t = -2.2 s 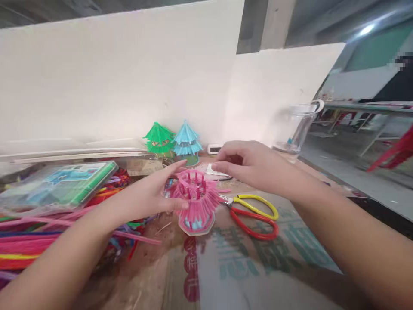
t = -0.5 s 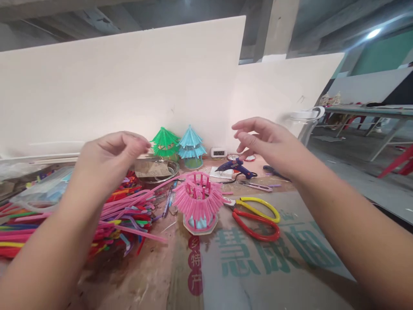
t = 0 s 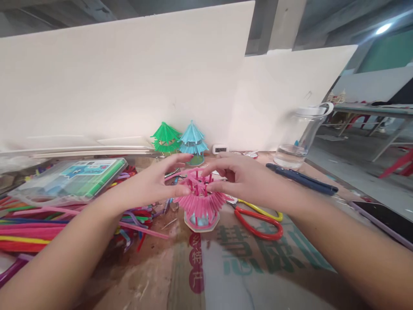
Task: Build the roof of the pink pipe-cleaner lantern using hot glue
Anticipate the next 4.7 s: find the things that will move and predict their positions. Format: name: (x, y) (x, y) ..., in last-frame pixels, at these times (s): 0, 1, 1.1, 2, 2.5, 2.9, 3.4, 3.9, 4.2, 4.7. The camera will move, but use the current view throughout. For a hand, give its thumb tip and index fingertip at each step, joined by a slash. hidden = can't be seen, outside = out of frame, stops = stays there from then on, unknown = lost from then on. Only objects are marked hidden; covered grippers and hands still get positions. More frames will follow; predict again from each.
pink pipe-cleaner lantern: (202, 201) (198, 199) (198, 199) (199, 204) (199, 204) (199, 204) (201, 200) (207, 209) (207, 209) (203, 203)
left hand: (193, 190)/(193, 158) (177, 166)/(190, 171) (185, 174)/(191, 173) (191, 182)/(200, 181) (194, 181)/(198, 184) (190, 180)/(195, 186) (201, 205)/(197, 159) (205, 224)/(224, 163) (207, 226)/(216, 160) (199, 215)/(207, 159)
right hand: (204, 184)/(199, 179) (206, 180)/(206, 185) (203, 183)/(202, 186) (196, 189)/(196, 192) (196, 189)/(195, 193) (195, 189)/(196, 190) (216, 178)/(208, 180) (218, 203)/(217, 213) (215, 203)/(213, 214) (212, 193)/(209, 199)

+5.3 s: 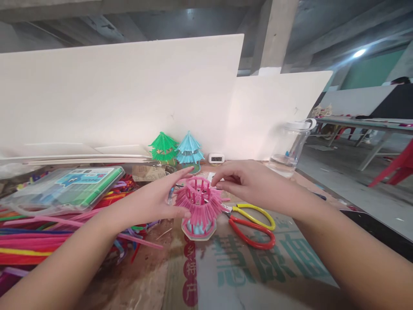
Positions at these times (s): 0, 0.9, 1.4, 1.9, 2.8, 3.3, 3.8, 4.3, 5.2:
long pink pipe cleaner: (225, 200) (225, 200) hidden hidden (224, 155) (214, 163) (211, 163) (223, 164) (208, 177)
left hand: (191, 212)/(194, 169) (187, 202)/(189, 167) (169, 181)/(171, 180) (175, 181)/(176, 178) (185, 175)/(181, 173) (183, 171)/(169, 141) (176, 171)/(177, 177) (170, 170)/(178, 174) (195, 200)/(191, 166)
right hand: (221, 184)/(212, 190) (218, 184)/(218, 192) (222, 167)/(226, 179) unknown

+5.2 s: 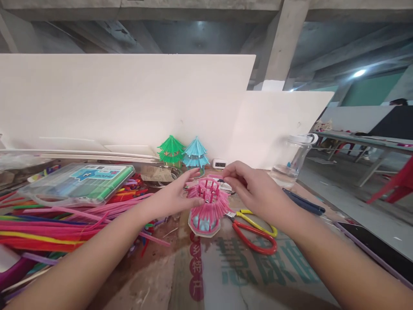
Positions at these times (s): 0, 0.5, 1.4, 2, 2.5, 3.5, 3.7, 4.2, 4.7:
left hand: (204, 200)/(200, 169) (215, 207)/(208, 173) (204, 188)/(206, 181) (205, 188)/(210, 189) (205, 188)/(210, 189) (206, 190)/(209, 190) stops
right hand: (227, 178)/(223, 180) (225, 189)/(212, 189) (227, 192)/(213, 194) (226, 193)/(216, 196) (226, 193)/(215, 195) (226, 193)/(217, 198) (225, 193)/(214, 197) stops

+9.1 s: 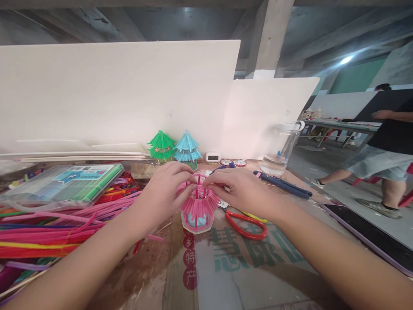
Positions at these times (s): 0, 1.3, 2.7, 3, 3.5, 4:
long pink pipe cleaner: (201, 176) (201, 175) (203, 175) (203, 174) (211, 171) (215, 165)
left hand: (196, 183)/(196, 186) (195, 183)/(196, 186) (194, 183)/(207, 177) (198, 184)/(207, 180) (208, 190)/(220, 179) (184, 167)/(181, 174)
right hand: (211, 186)/(201, 190) (209, 187)/(203, 190) (209, 182)/(203, 184) (207, 180)/(204, 182) (216, 172)/(213, 177) (231, 152)/(236, 163)

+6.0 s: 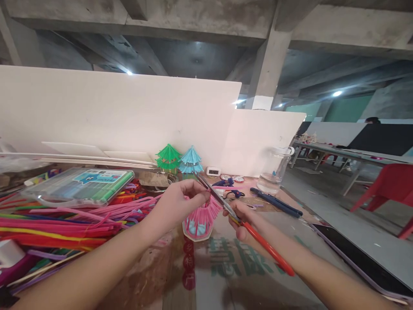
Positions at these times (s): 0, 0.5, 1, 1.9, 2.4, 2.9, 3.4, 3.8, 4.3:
long pink pipe cleaner: (225, 189) (224, 189) (225, 190) (234, 215) stops
red and yellow scissors: (240, 222) (241, 221) (245, 223) (250, 225) (246, 233) stops
short pink pipe-cleaner piece: hidden hidden hidden (186, 162) (192, 176) (194, 184) stops
left hand: (209, 194)/(207, 199) (209, 192)/(207, 199) (208, 196)/(208, 201) (190, 172)/(188, 168) (191, 179)/(192, 179) (190, 187)/(197, 188) (192, 188)/(197, 189) stops

